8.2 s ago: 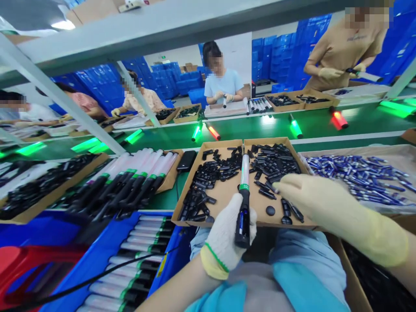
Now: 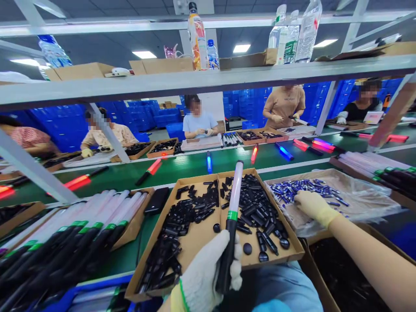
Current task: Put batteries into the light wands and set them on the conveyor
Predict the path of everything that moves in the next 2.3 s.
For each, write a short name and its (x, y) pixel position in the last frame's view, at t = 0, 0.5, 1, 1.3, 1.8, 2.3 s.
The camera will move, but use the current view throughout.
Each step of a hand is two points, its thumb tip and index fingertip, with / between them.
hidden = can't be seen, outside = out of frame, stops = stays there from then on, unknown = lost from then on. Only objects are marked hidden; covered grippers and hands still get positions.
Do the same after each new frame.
light wand with black handle: (231, 220) (236, 220) (224, 221) (230, 227) (236, 232) (226, 226)
blue and silver battery: hidden hidden (246, 250) (249, 250) (242, 274) (232, 260)
left hand: (228, 234)/(237, 241) (234, 221)/(242, 228) (222, 222)/(233, 227) (227, 228)/(240, 238) (231, 236)/(238, 235) (227, 228)/(235, 230)
right hand: (295, 203)/(298, 202) (287, 194)/(283, 199) (250, 256)/(242, 244) (250, 255)/(244, 249) (243, 265)/(237, 272) (245, 277)/(233, 247)

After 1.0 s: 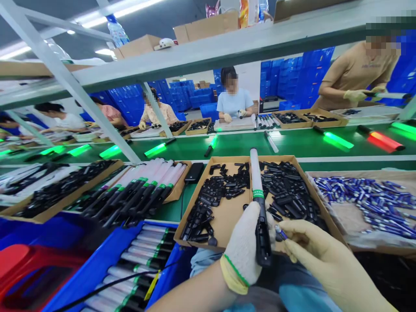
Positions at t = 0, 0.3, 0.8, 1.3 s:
light wand with black handle: (259, 200) (264, 207) (269, 214) (258, 205)
blue and silver battery: (281, 233) (286, 235) (277, 255) (266, 238)
left hand: (257, 201)/(268, 208) (262, 208)/(275, 220) (263, 216)/(270, 217) (259, 207)/(268, 211)
right hand: (286, 241)/(277, 226) (287, 240)/(280, 232) (280, 247)/(270, 250) (280, 258)/(267, 227)

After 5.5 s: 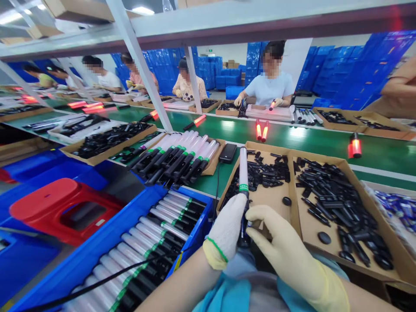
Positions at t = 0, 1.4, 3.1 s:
light wand with black handle: (244, 192) (235, 189) (263, 190)
blue and silver battery: (251, 224) (240, 222) hidden
black plastic battery cover: hidden (270, 199) (262, 228)
left hand: (246, 214)/(243, 202) (236, 191)/(245, 195) (256, 190)/(265, 197)
right hand: (254, 226)/(246, 221) (275, 199)/(271, 198) (277, 230)/(254, 223)

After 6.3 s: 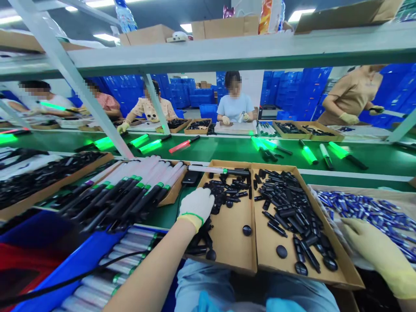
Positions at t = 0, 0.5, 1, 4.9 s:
light wand with black handle: (222, 172) (219, 165) (263, 210) (266, 220)
blue and silver battery: hidden hidden (319, 226) (256, 254)
left hand: (213, 192)/(212, 196) (231, 168)/(228, 166) (270, 203)/(264, 180) (261, 213)/(273, 224)
right hand: (345, 222)/(338, 224) (343, 218)/(348, 224) (326, 224)/(315, 210) (329, 214)/(321, 208)

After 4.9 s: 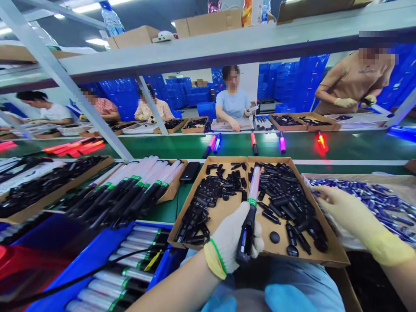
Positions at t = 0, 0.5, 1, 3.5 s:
light wand with black handle: (252, 207) (257, 214) (233, 192) (200, 219)
blue and silver battery: (244, 238) (231, 224) (220, 210) hidden
left hand: (248, 202)/(261, 211) (249, 211)/(256, 212) (228, 192)/(233, 200) (197, 226)/(207, 226)
right hand: (317, 199)/(309, 194) (272, 247)/(248, 243) (328, 200)/(333, 207) (199, 263)/(193, 253)

